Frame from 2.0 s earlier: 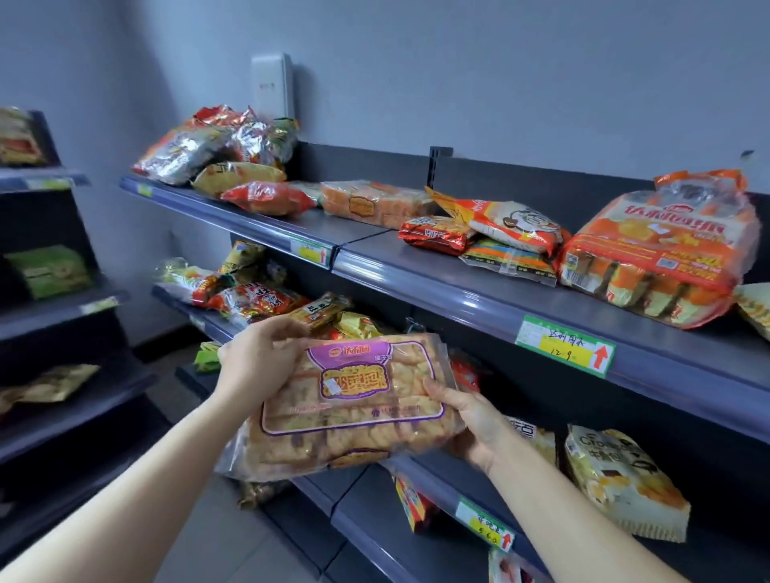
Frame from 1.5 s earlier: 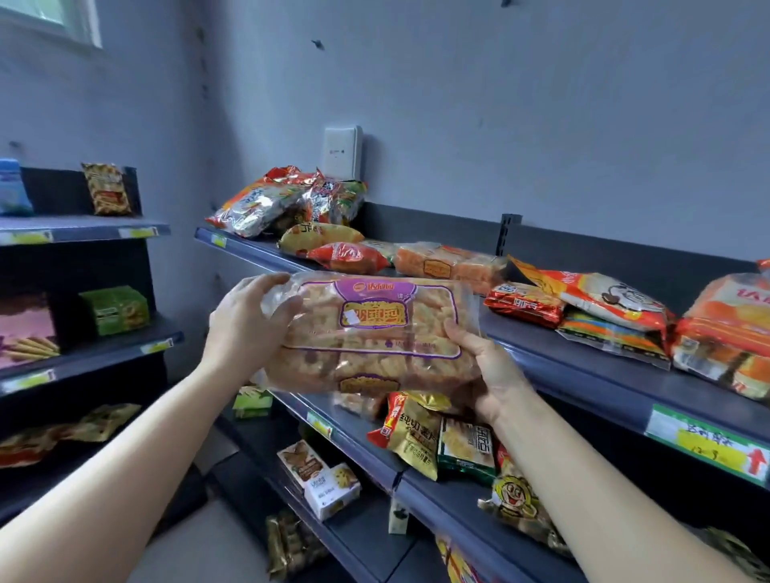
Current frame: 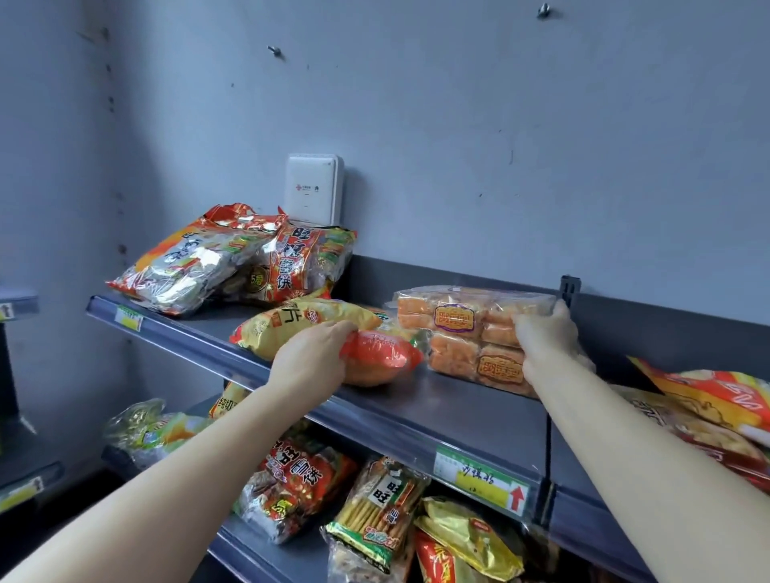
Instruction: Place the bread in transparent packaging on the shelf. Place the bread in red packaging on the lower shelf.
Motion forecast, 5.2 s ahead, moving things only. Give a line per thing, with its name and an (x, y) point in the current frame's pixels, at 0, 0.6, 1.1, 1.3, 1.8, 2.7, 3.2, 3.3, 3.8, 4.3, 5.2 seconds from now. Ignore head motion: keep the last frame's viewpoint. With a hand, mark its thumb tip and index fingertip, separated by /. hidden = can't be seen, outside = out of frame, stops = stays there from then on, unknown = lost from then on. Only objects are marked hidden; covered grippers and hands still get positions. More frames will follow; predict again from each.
clear bread pack with purple label: (469, 313) (490, 309) stops
red bean bun in red wrapper: (375, 357) (417, 355) (607, 419) outside hidden outside outside outside outside outside outside
left hand: (338, 349)/(357, 318) (380, 294)/(384, 313) (518, 355)/(516, 340) (657, 421)/(647, 387) unknown
right hand: (519, 313)/(543, 300) (442, 337)/(441, 331) (673, 419)/(677, 429) outside unknown

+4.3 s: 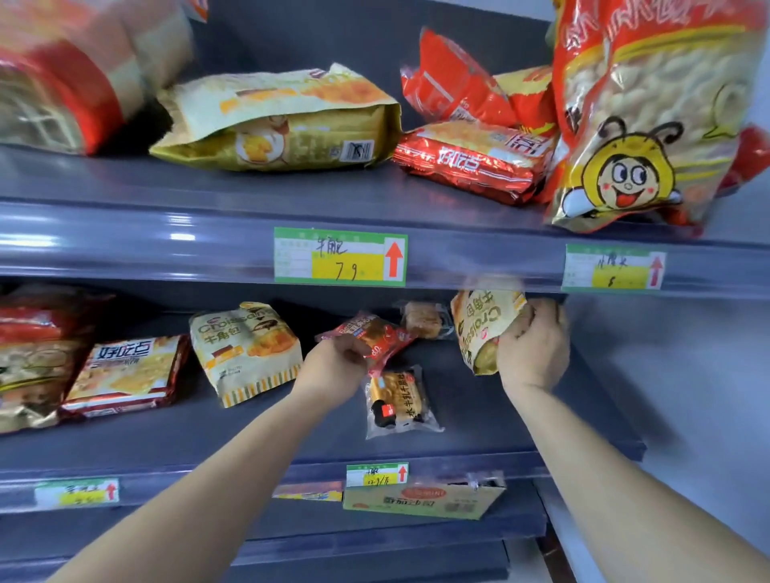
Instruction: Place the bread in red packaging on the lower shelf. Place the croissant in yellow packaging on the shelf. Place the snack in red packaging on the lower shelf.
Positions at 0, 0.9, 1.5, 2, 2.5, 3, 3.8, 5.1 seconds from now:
yellow croissant bag: (487, 327) (216, 457) (114, 118) (301, 114) (317, 119) (316, 110) (296, 116) (371, 111)
red biscuit pack: (475, 159) (475, 159) (475, 159) (475, 159) (456, 142) (453, 13) hidden outside
left hand: (367, 360)/(371, 356) (36, 393)/outside outside (208, 124)/outside (208, 119)/(213, 63) (207, 118)/(201, 68) (114, 76)/(166, 48) outside
right hand: (533, 313)/(534, 307) (173, 353)/(180, 360) unknown

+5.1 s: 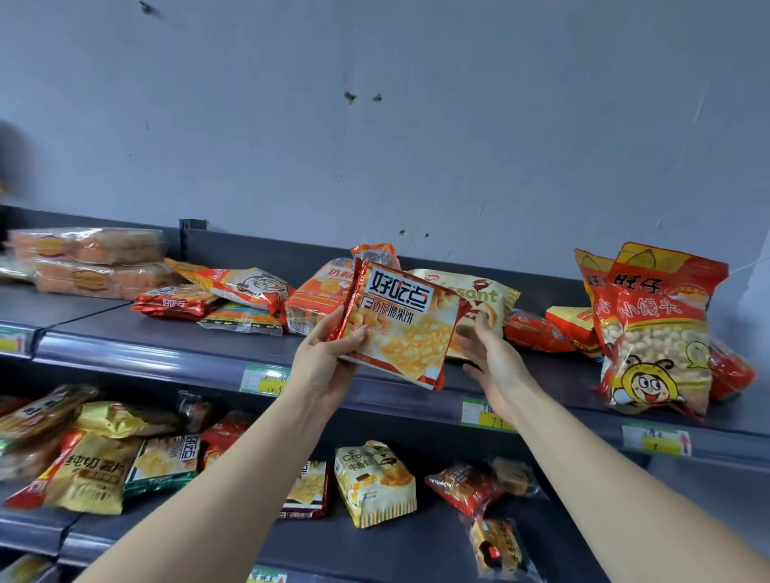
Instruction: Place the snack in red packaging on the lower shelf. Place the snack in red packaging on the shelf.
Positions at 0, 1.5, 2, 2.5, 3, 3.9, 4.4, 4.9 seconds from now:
red biscuit pack: (401, 322) (289, 478) (282, 473) (257, 465) (221, 466) hidden hidden hidden
red mini-bun snack bag with bee cartoon: (224, 439) (224, 439) (220, 454) (134, 451) (82, 496) (404, 453) (541, 316) (602, 315)
left hand: (366, 338)/(353, 310) (198, 497)/(195, 487) (210, 473)/(202, 476) (140, 460)/(117, 458) (84, 448)/(115, 480) (386, 524)/(387, 459) (529, 368)/(516, 337) (590, 347)/(578, 323)
right hand: (471, 311)/(451, 319) (325, 466)/(318, 468) (296, 460)/(298, 457) (221, 453)/(230, 469) (133, 507)/(174, 492) (453, 519)/(453, 465) (597, 399)/(595, 385) (721, 366)/(724, 359)

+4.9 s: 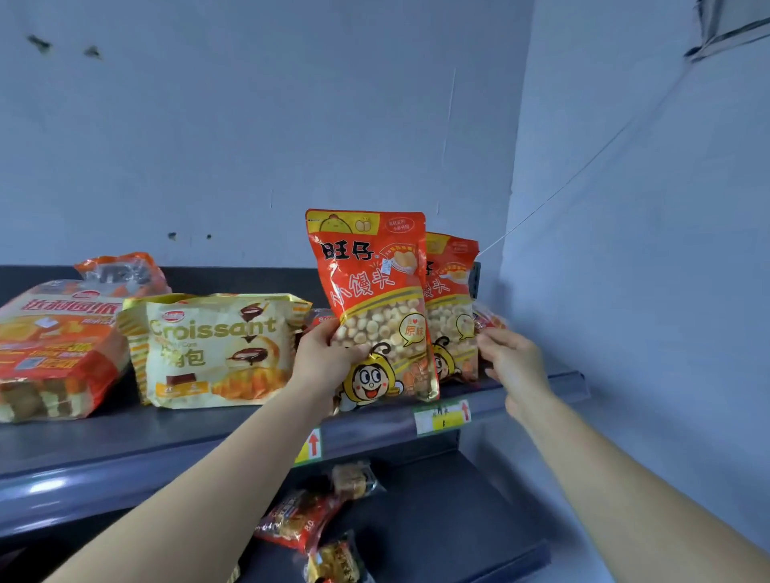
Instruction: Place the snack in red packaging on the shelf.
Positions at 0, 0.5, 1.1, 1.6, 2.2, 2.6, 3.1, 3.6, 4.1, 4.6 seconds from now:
red mini-bun snack bag with bee cartoon: (375, 308) (405, 302) (403, 308) (429, 299) (427, 312) (428, 305) (411, 301) (413, 300) (413, 307) (409, 324)
large strawberry pie bag with gold top: (487, 327) (493, 321) (501, 270) (538, 239) (535, 220) (552, 203) (563, 193) (521, 184) (475, 180) (393, 229)
left hand: (371, 343)/(359, 320) (391, 323)/(386, 309) (403, 336)/(385, 314) (443, 320)/(418, 303) (440, 325)/(403, 305) (428, 319)/(418, 255) (478, 356)/(481, 340) (476, 367)/(475, 338) (469, 367)/(463, 326) (423, 250)/(396, 245)
right hand: (478, 335)/(479, 328) (483, 328)/(477, 321) (509, 289)/(507, 297) (532, 278)/(528, 282) (534, 262)/(530, 268) (542, 245)/(538, 250) (552, 234)/(550, 242) (525, 227)/(524, 238) (498, 226)/(498, 241) (418, 273)/(424, 283)

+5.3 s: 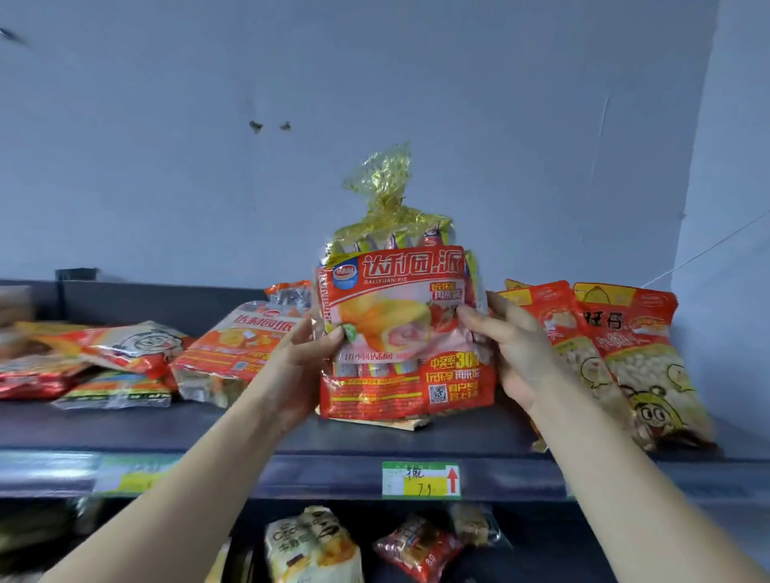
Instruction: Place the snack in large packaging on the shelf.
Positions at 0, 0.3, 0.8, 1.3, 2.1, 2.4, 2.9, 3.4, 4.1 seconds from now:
large strawberry pie bag with gold top: (403, 322) (293, 333) (2, 394) outside (48, 316) (171, 351) (168, 306) (197, 310) (200, 349)
large orange pie bag: (241, 346) (241, 346) (241, 346) (241, 346) (241, 346) (269, 345) (236, 293) (268, 310) (264, 313)
left hand: (352, 340)/(356, 313) (190, 368)/(196, 344) outside outside outside (110, 347)/(117, 346) (109, 318)/(123, 316) (142, 326)/(144, 316) (162, 314)/(170, 250)
right hand: (457, 312)/(454, 293) (334, 313)/(353, 293) (53, 353)/(85, 325) outside (84, 295)/(114, 298) (258, 322)/(271, 319) (225, 301)/(257, 272) (253, 292)/(266, 282) (257, 278)/(243, 297)

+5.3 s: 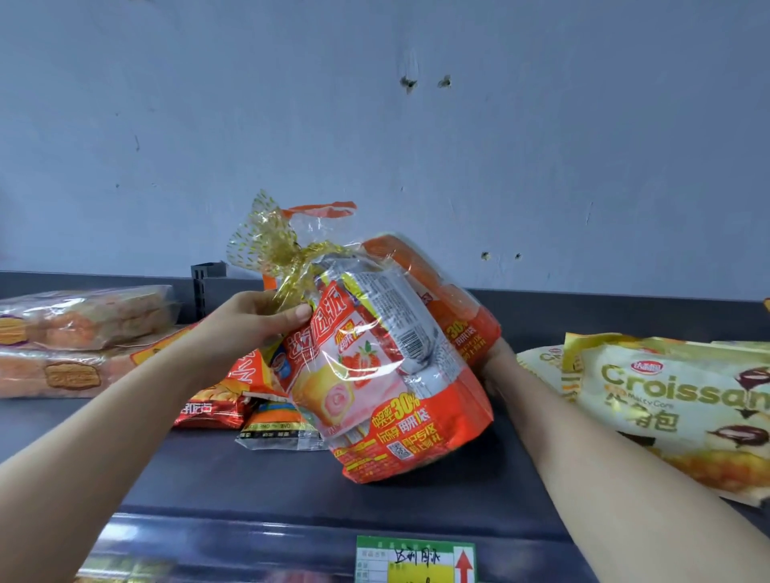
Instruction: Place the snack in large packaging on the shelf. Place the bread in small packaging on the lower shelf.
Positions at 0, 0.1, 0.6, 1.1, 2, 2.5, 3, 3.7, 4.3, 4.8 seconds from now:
large strawberry pie bag with gold top: (379, 367) (379, 366) (430, 354) (457, 352) stops
large orange pie bag: (445, 301) (443, 297) (348, 226) hidden hidden hidden hidden hidden hidden hidden
small bread in clear wrapper: hidden hidden (476, 214) (517, 249) (488, 338) outside outside outside outside outside
left hand: (317, 320)/(315, 313) (316, 315)/(310, 312) (404, 270)/(372, 291) (441, 304)/(395, 255) (449, 313)/(445, 318) (710, 465)/(732, 445) outside outside outside outside
right hand: (460, 348)/(463, 343) (476, 328)/(469, 325) (517, 204)/(519, 207) (555, 241)/(559, 244) (553, 362)/(547, 346) (764, 534)/outside outside outside outside outside

